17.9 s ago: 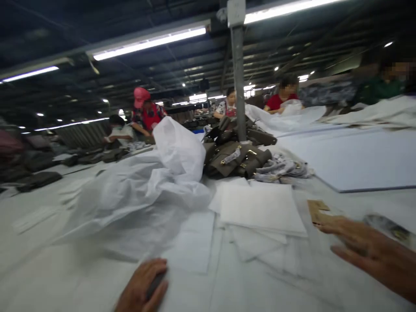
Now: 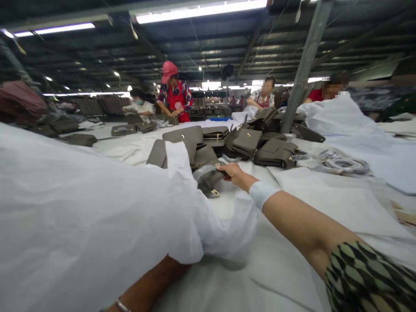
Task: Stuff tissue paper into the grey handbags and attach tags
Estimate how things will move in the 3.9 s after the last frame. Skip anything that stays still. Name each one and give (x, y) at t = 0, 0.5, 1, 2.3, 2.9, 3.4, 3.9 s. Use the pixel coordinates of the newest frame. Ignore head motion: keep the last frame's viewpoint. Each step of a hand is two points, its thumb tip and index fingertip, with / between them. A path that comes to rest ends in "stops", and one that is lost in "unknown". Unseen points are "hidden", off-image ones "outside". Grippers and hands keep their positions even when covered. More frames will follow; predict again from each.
large white tissue paper sheet: (110, 212) hidden hidden (239, 140) hidden (294, 196) (289, 193)
grey handbag: (208, 172) (257, 142) outside outside outside outside outside
right hand: (214, 165)/(220, 167) (251, 97)/(253, 97) unknown

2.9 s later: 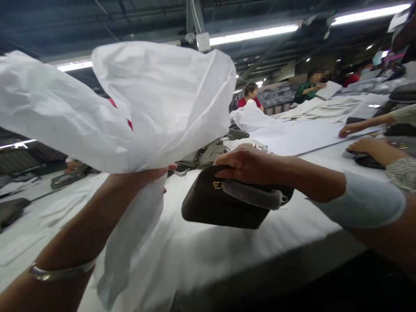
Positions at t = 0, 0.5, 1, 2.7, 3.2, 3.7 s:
large white tissue paper sheet: (136, 117) (173, 194) (174, 192) hidden (205, 187) (208, 181)
grey handbag: (228, 199) (198, 248) (216, 252) (228, 248) (230, 245) (233, 245)
left hand: (174, 167)/(173, 163) (198, 217)/(198, 211) (201, 207)/(199, 191) unknown
right hand: (218, 175)/(223, 175) (191, 273)/(185, 262) (222, 229)/(213, 225) (235, 218)/(233, 230) (236, 234)/(235, 231) (235, 212)/(231, 207)

